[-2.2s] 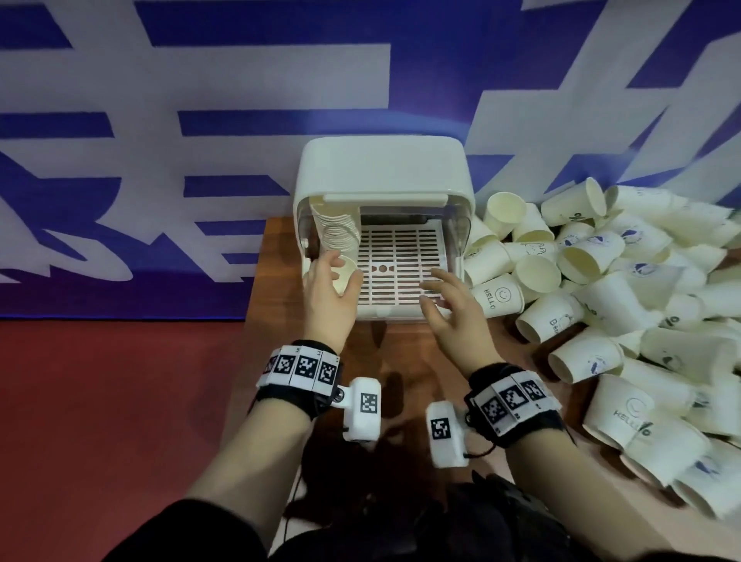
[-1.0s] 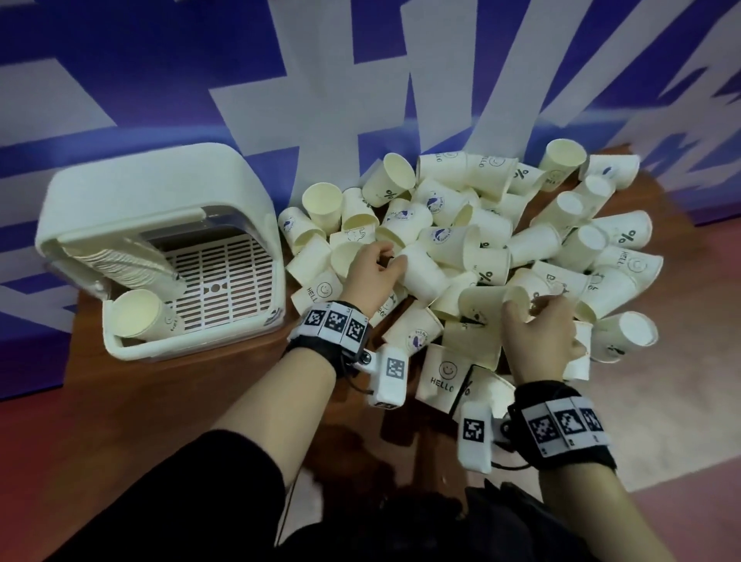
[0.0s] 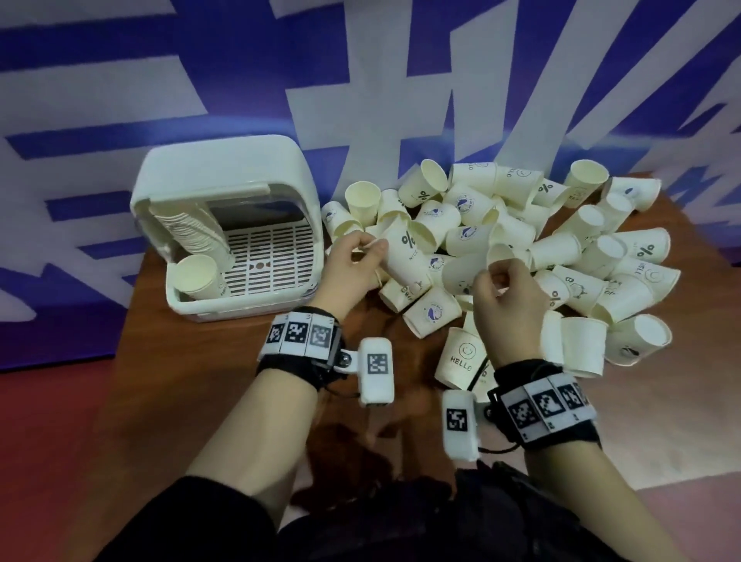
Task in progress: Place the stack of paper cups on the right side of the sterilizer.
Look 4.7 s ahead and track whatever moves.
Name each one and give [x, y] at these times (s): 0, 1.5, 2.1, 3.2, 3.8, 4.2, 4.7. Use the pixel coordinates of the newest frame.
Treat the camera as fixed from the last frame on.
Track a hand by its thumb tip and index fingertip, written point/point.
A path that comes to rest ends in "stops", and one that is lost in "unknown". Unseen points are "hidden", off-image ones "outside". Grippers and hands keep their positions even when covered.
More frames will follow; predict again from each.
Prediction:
white paper cup with percent sign: [404, 254] [157, 245] [188, 269] hidden hidden hidden hidden
white paper cup: [477, 270] [209, 225] [198, 232] [187, 263] [197, 271] stops
left hand: [386, 238]/[384, 249] [166, 258]/[146, 259] [194, 283]/[177, 283] [182, 282]/[172, 264] [175, 276]/[176, 262] [167, 268]/[151, 256] [240, 269]/[231, 252]
right hand: [489, 271]/[488, 275] [200, 224]/[204, 233] [193, 235]/[199, 237] [180, 275]/[191, 279] [200, 288]/[204, 289] [206, 278]/[207, 260] [303, 294]/[303, 285]

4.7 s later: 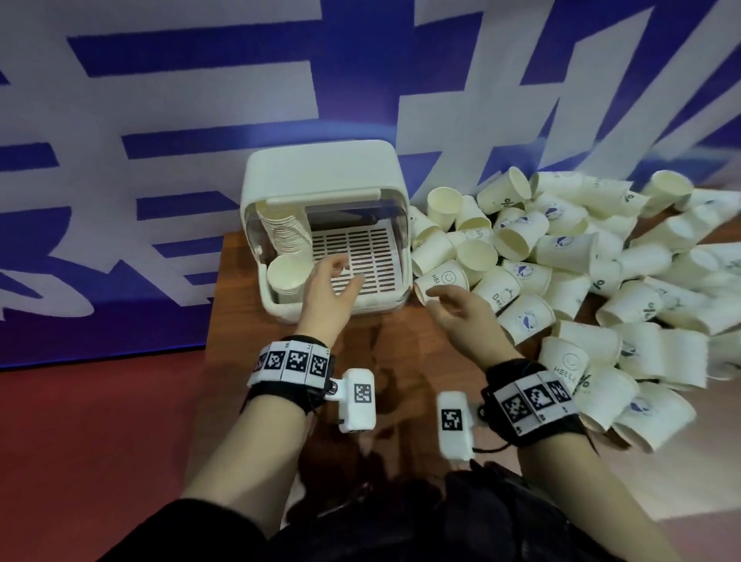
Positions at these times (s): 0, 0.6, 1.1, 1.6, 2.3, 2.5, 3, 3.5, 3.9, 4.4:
paper cup with HELLO smiley: [562, 364] [562, 364] [571, 368] [544, 368] [475, 318] [419, 313] [305, 290] [261, 246] [275, 258] [287, 275]
white paper cup with percent sign: [606, 397] [606, 397] [604, 403] [581, 402] [529, 373] [482, 365] [381, 291] [307, 205] [284, 206] [281, 225]
left hand: [357, 273]/[345, 256] [536, 346]/[516, 331] [592, 386]/[541, 343] [556, 386]/[525, 347] [490, 341]/[456, 304] [438, 336]/[399, 299] [330, 317]/[269, 266] [282, 273]/[233, 227] [292, 274]/[252, 231] [299, 279]/[266, 245]
right hand: [426, 301]/[421, 292] [607, 370]/[613, 358] [625, 387]/[619, 385] [600, 383]/[589, 382] [549, 353]/[546, 358] [498, 345]/[497, 347] [402, 289]/[394, 285] [328, 220]/[321, 216] [310, 225]/[301, 220] [303, 240]/[298, 239]

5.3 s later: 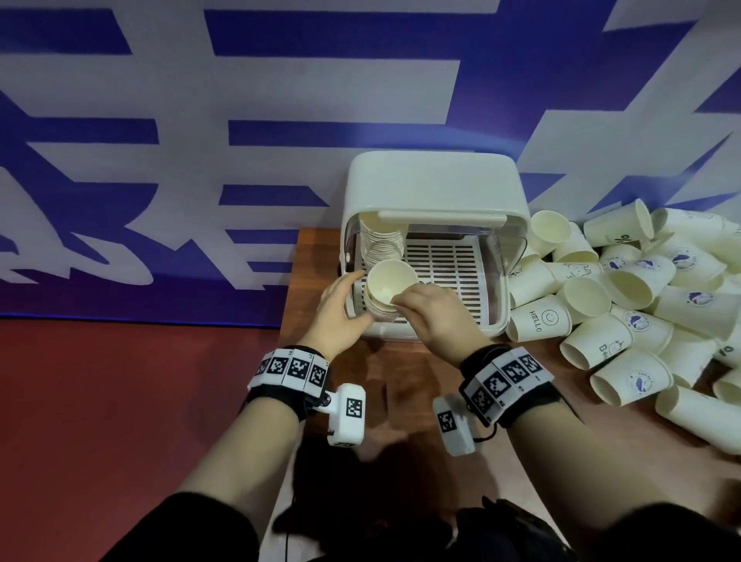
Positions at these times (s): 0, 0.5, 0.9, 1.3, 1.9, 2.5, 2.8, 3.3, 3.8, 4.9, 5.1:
paper cup with blue logo: outside outside outside outside outside outside outside outside outside [654, 484] [609, 454]
left hand: [374, 311]/[364, 270] [367, 283]/[366, 265] [367, 287]/[365, 267] [371, 282]/[366, 264] [447, 352]/[451, 342] [642, 449]/[649, 444] outside/[733, 479] outside outside [733, 510]/[667, 451] [673, 472]/[616, 423]
right hand: [396, 304]/[392, 306] [396, 291]/[406, 264] [397, 291]/[396, 275] [416, 312]/[418, 288] [504, 398]/[494, 379] [732, 486]/[709, 467] outside outside outside outside outside

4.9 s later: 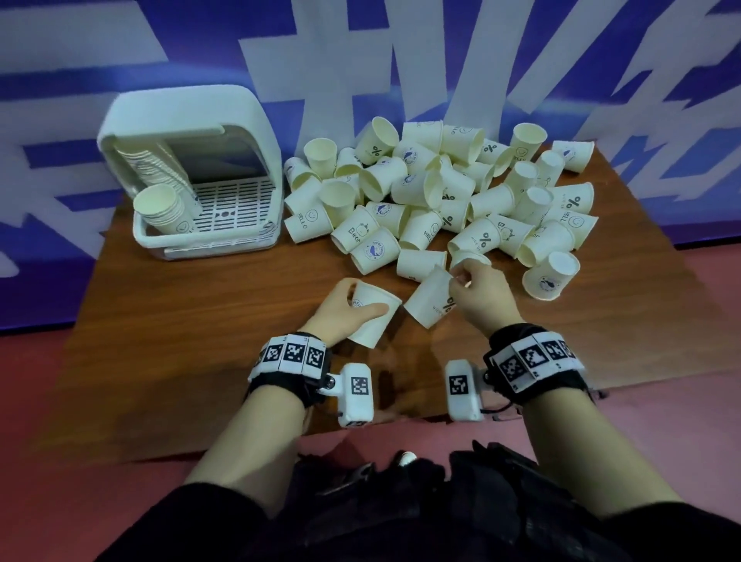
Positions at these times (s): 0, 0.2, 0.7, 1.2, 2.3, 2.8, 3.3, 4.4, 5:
paper cup with blue logo: [372, 314] [330, 295] [215, 245] [124, 193] [139, 201] [156, 213] hidden hidden hidden
white paper cup with percent sign: [431, 298] [391, 282] [270, 222] [174, 175] [107, 149] [127, 177] [144, 192] [150, 197] [150, 197]
left hand: [384, 302]/[361, 281] [338, 282]/[315, 264] [215, 227]/[190, 208] [125, 191]/[94, 174] [146, 195]/[114, 171] [157, 211]/[131, 190] [130, 198]/[131, 190] [146, 198]/[136, 186] [335, 220]/[335, 206]
right hand: [454, 280]/[448, 275] [414, 263]/[407, 258] [286, 202]/[281, 200] [188, 160]/[182, 156] [129, 157]/[127, 155] [139, 185]/[144, 189] [153, 203]/[157, 204] [197, 202]/[215, 184] [410, 221]/[413, 212]

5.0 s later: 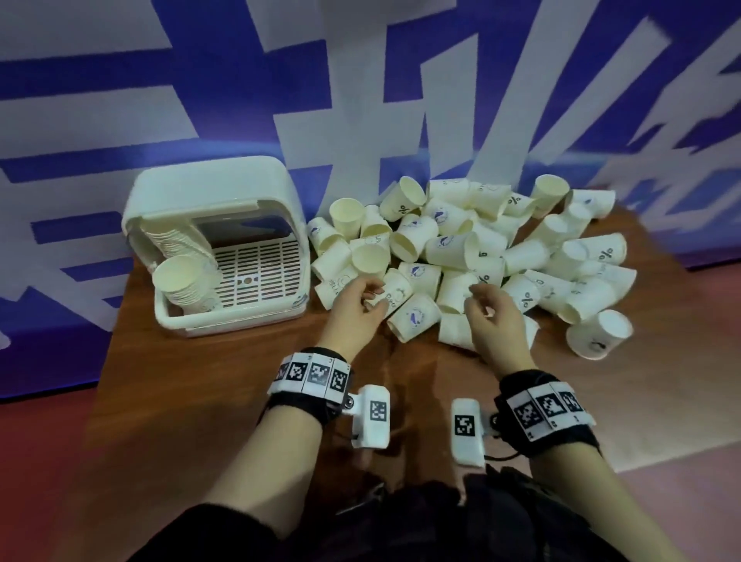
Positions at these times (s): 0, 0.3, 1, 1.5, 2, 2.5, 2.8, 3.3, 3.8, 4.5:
white paper cup with dark print: [457, 330] [457, 330] [470, 332] [471, 336] [465, 331] [361, 320] [292, 321] [197, 298] [150, 251] [174, 277]
paper cup with blue logo: [524, 331] [524, 331] [510, 339] [522, 355] [523, 325] [417, 293] [339, 284] [216, 250] [153, 200] [151, 238]
left hand: [389, 299]/[388, 283] [458, 314]/[455, 295] [495, 345]/[493, 307] [494, 352]/[489, 310] [498, 339]/[472, 297] [384, 321]/[356, 285] [310, 319]/[286, 288] [202, 295]/[169, 267] [155, 256]/[111, 231] [183, 279]/[150, 254]
right hand: [473, 299]/[471, 287] [530, 310]/[527, 299] [525, 324]/[521, 311] [530, 320]/[524, 326] [538, 288]/[535, 300] [428, 261]/[422, 268] [353, 257]/[348, 266] [237, 239]/[231, 247] [179, 209]/[178, 213] [171, 245]/[174, 249]

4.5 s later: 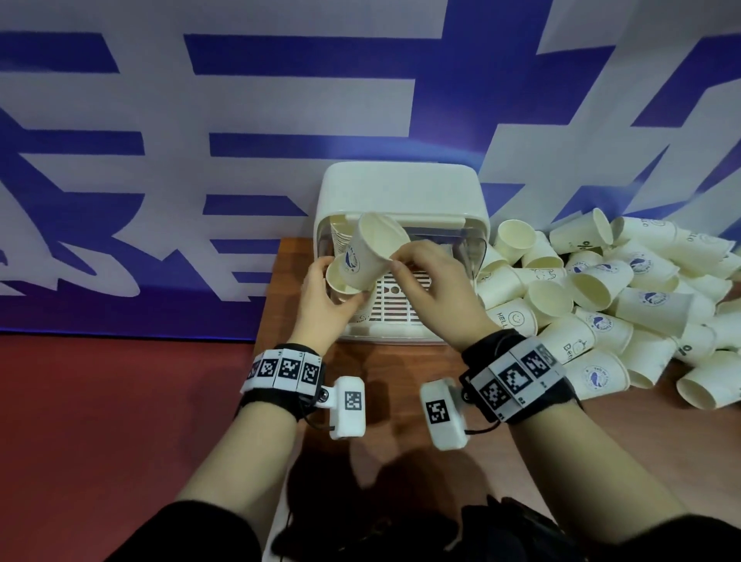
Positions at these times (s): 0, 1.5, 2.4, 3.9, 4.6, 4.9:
paper cup with blue logo: [370, 250] [352, 281] stops
paper cup with blue logo: [595, 374] [595, 374] [595, 374] [598, 373] [618, 370] [601, 360]
paper cup with blue logo: [654, 309] [654, 309] [654, 309] [655, 309] [697, 285] [662, 283]
left hand: [367, 292]/[335, 257] [330, 281]/[331, 265] [415, 312]/[409, 283] [621, 390]/[599, 345] [644, 386]/[613, 339] [628, 378]/[589, 329]
right hand: [395, 263]/[391, 266] [360, 288]/[365, 258] [513, 336]/[508, 321] [674, 322]/[672, 331] [721, 306]/[725, 318] [694, 307]/[684, 310]

